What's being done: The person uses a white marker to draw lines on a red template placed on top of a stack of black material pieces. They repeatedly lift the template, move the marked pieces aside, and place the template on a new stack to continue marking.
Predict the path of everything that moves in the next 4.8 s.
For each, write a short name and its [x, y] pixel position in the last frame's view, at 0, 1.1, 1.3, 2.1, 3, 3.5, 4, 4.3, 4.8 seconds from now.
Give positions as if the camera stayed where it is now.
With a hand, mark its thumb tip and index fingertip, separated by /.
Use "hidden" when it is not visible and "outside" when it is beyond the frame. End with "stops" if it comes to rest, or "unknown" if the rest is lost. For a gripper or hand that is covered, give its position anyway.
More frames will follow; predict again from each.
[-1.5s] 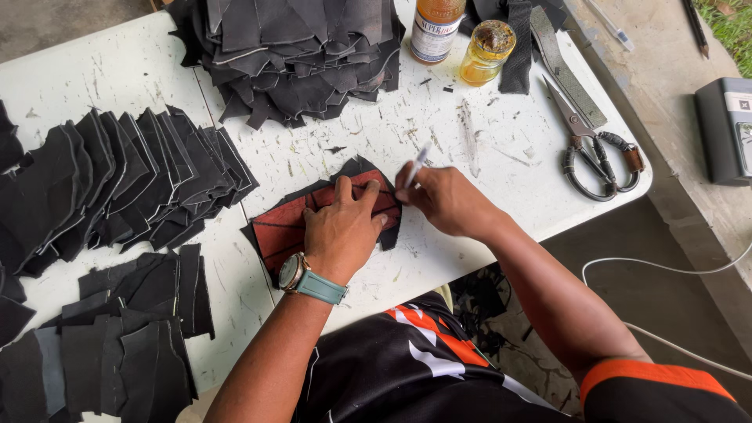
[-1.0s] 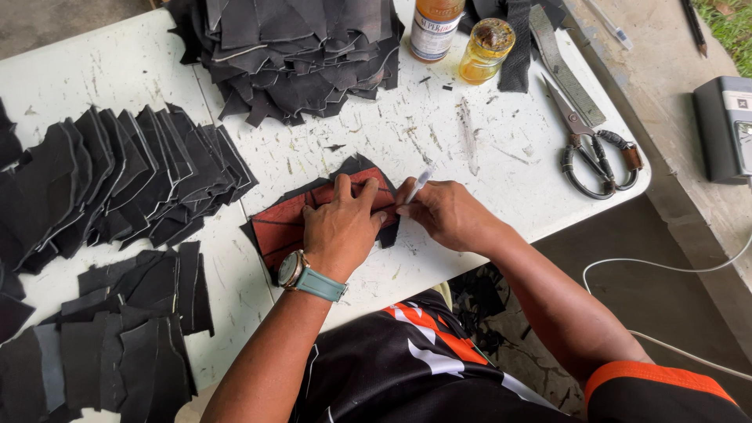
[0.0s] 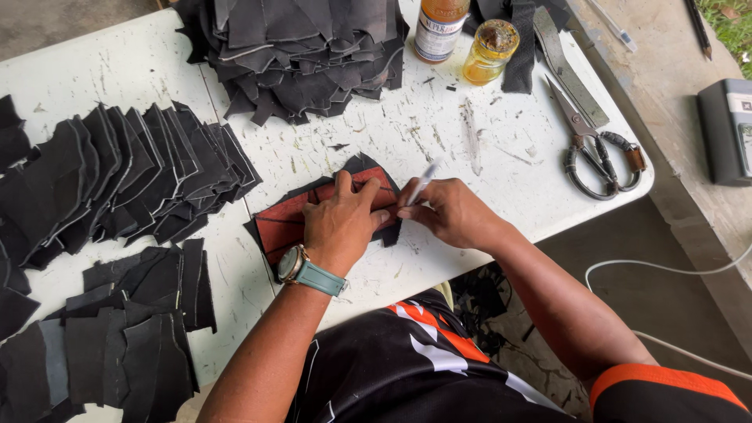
white marker pen: [421, 184] [380, 223] [390, 217] [422, 195] [325, 255] [334, 250] [356, 232] [359, 230] [383, 215]
red template with black lines: [320, 216] [355, 217] [355, 216] [359, 211] [352, 217] [347, 215] [344, 215] [341, 218] [341, 225]
left hand: [388, 214]/[371, 188] [349, 232]/[365, 189] [348, 236]/[365, 190] [350, 232]/[364, 186] [313, 235]/[359, 198] [312, 238]/[360, 199] [315, 236]/[359, 198] [308, 239]/[358, 197] [314, 225]/[356, 204]
right hand: [398, 212]/[399, 207] [355, 250]/[353, 243] [367, 243]/[362, 240] [406, 219]/[402, 217] [301, 275]/[293, 268] [308, 273]/[299, 266] [331, 258]/[330, 253] [340, 253]/[338, 246] [356, 240]/[353, 241]

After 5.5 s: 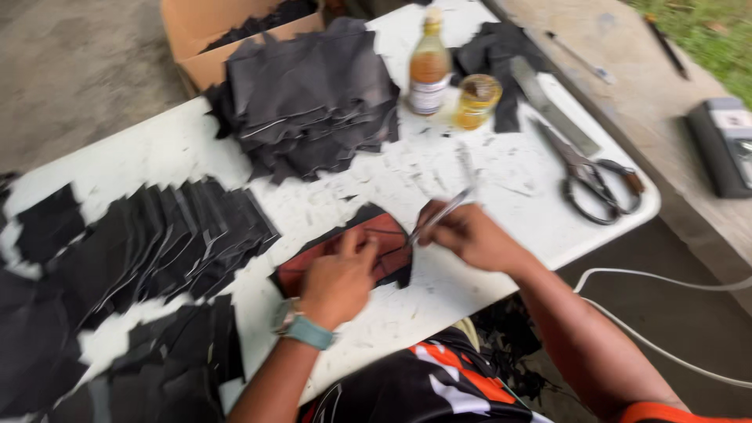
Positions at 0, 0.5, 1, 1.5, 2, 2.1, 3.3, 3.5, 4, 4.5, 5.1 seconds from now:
white marker pen: [442, 214] [275, 272] [280, 277] [282, 279] [266, 239] [266, 234] [258, 231] [266, 262] [364, 263] [312, 288] [309, 291]
red template with black lines: [341, 253] [356, 243] [357, 245] [357, 246] [354, 253] [349, 253] [351, 249] [345, 247] [352, 248] [361, 249] [360, 249]
left hand: [374, 267]/[373, 233] [404, 260]/[385, 231] [408, 264]/[389, 232] [404, 266]/[387, 232] [401, 266]/[389, 262] [399, 260]/[382, 253] [397, 266]/[380, 254] [398, 252]/[372, 225] [330, 274]/[370, 236] [341, 273]/[371, 237] [346, 280]/[371, 237]
right hand: [424, 232]/[416, 233] [279, 300]/[281, 294] [287, 302]/[296, 295] [291, 301]/[297, 296] [268, 260]/[267, 254] [270, 258]/[272, 252] [268, 261]/[269, 257] [272, 279]/[277, 274] [349, 290]/[347, 289] [302, 303]/[300, 302] [298, 305]/[294, 301]

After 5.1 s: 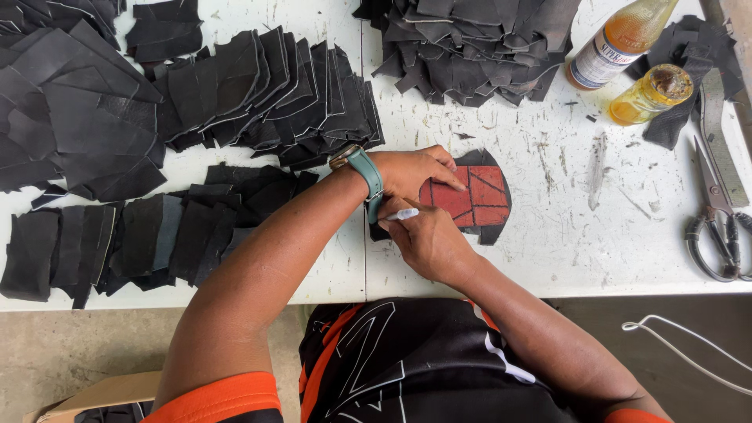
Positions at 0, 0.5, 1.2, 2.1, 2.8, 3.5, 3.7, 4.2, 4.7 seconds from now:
white marker pen: [401, 215] [401, 213] [538, 205] [542, 206] [519, 119] [364, 120] [363, 116] [359, 112] [384, 111]
red template with black lines: [447, 197] [451, 198] [450, 194] [443, 187] [437, 187] [414, 190] stops
left hand: [420, 222]/[463, 191] [404, 214]/[463, 191] [424, 203]/[467, 207] [440, 213]/[467, 200] [469, 233]/[474, 194] [467, 226]/[466, 206] [464, 226]/[466, 201] [462, 224]/[456, 208] [465, 227]/[477, 196]
right hand: [384, 223]/[382, 218] [387, 228]/[386, 220] [507, 220]/[502, 216] [517, 215]/[514, 209] [501, 142]/[504, 141] [369, 148]/[375, 139] [355, 148]/[358, 142] [355, 149]/[356, 145] [372, 142]/[375, 143]

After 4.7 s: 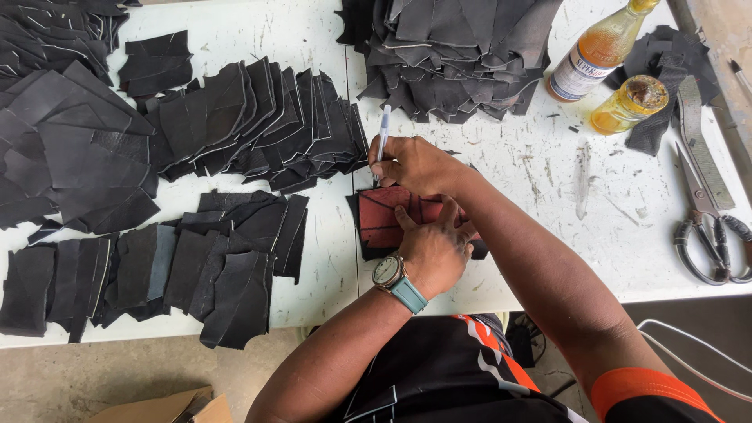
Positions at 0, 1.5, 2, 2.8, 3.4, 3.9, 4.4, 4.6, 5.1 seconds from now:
white marker pen: [382, 139] [532, 185] [480, 173] [643, 112] [671, 137] [464, 249] [479, 195] [435, 245] [298, 271]
red template with black lines: [418, 214] [438, 212] [458, 219] [469, 249] [469, 249] [445, 224] [454, 184] [469, 176] [469, 176]
black patchwork leather panel: [419, 213] [419, 213] [436, 213] [468, 146] [466, 90] [498, 5] stops
black patchwork leather panel: [220, 286] [220, 286] [220, 286] [220, 286] [220, 286] [220, 286] [220, 286] [220, 286] [218, 257]
left hand: [468, 248]/[478, 216] [471, 249]/[477, 213] [439, 263]/[423, 183] [449, 186]/[443, 175] [447, 136]/[443, 120] [484, 217]/[484, 192] [417, 305]/[418, 277] [306, 272]/[317, 251] [282, 284]/[250, 260]
right hand: [371, 169]/[374, 169] [515, 191]/[512, 182] [491, 188]/[497, 175] [575, 136]/[582, 133] [608, 140]/[615, 129] [471, 261]/[462, 241] [472, 211]/[473, 171] [417, 231]/[414, 205] [309, 289]/[284, 238]

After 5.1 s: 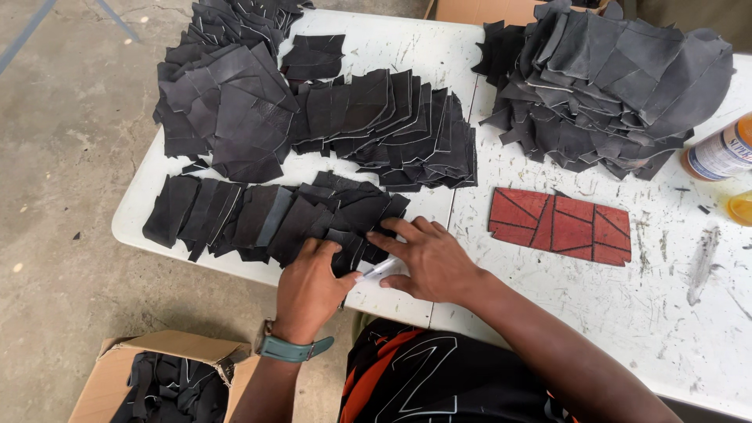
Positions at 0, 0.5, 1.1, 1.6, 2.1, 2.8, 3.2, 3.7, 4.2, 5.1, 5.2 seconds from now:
white marker pen: [378, 269] [375, 263] [340, 258] [341, 255] [558, 245] [698, 267] [680, 282] [652, 281] [702, 287] stops
black patchwork leather panel: [311, 237] [315, 254] [300, 255] [232, 221] [429, 254] [593, 284] [590, 302] [556, 312] [551, 312] [547, 297] [543, 297]
small black leather scrap: hidden hidden hidden [223, 285] [376, 256] [469, 284] [482, 256] [470, 281] [454, 292] stops
left hand: [360, 277]/[337, 248] [315, 256]/[315, 252] [292, 245]/[297, 248] [170, 242]/[177, 232] [344, 231]/[365, 203] [451, 285]/[445, 252] [471, 288]/[470, 273] [474, 266]/[460, 252] [453, 267]/[444, 245] [451, 260]/[445, 242] [448, 259]/[443, 242]
right hand: [383, 288]/[374, 236] [374, 292]/[369, 237] [342, 279]/[331, 223] [342, 277]/[329, 223] [493, 286]/[462, 250] [621, 290]/[606, 268] [624, 309]/[615, 282] [613, 312]/[653, 274] [577, 356]/[588, 305] [570, 337]/[598, 307] [600, 341]/[606, 323]

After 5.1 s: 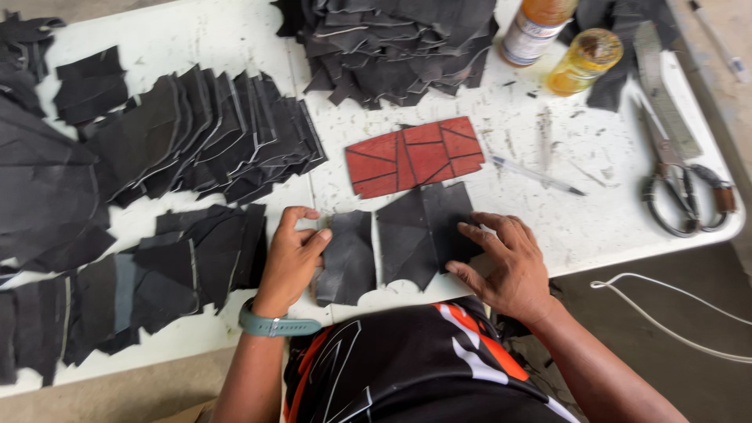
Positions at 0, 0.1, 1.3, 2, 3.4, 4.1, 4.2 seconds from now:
black patchwork leather panel: [427, 233] [422, 235] [425, 233] [420, 234] [377, 235] [373, 237] [369, 236]
small black leather scrap: [347, 257] [341, 259] [346, 255] [352, 252] [452, 228] stops
left hand: [328, 234]/[317, 218] [324, 235]/[315, 218] [278, 254]/[284, 243] [339, 252]/[332, 239] [376, 202]/[379, 181] [340, 270]/[327, 230] [335, 264]/[324, 228]
right hand: [449, 266]/[464, 227] [474, 259]/[473, 240] [521, 177]/[522, 166] [443, 222]/[442, 199] [456, 309]/[447, 273] [439, 160]/[456, 120] [444, 143]/[462, 121]

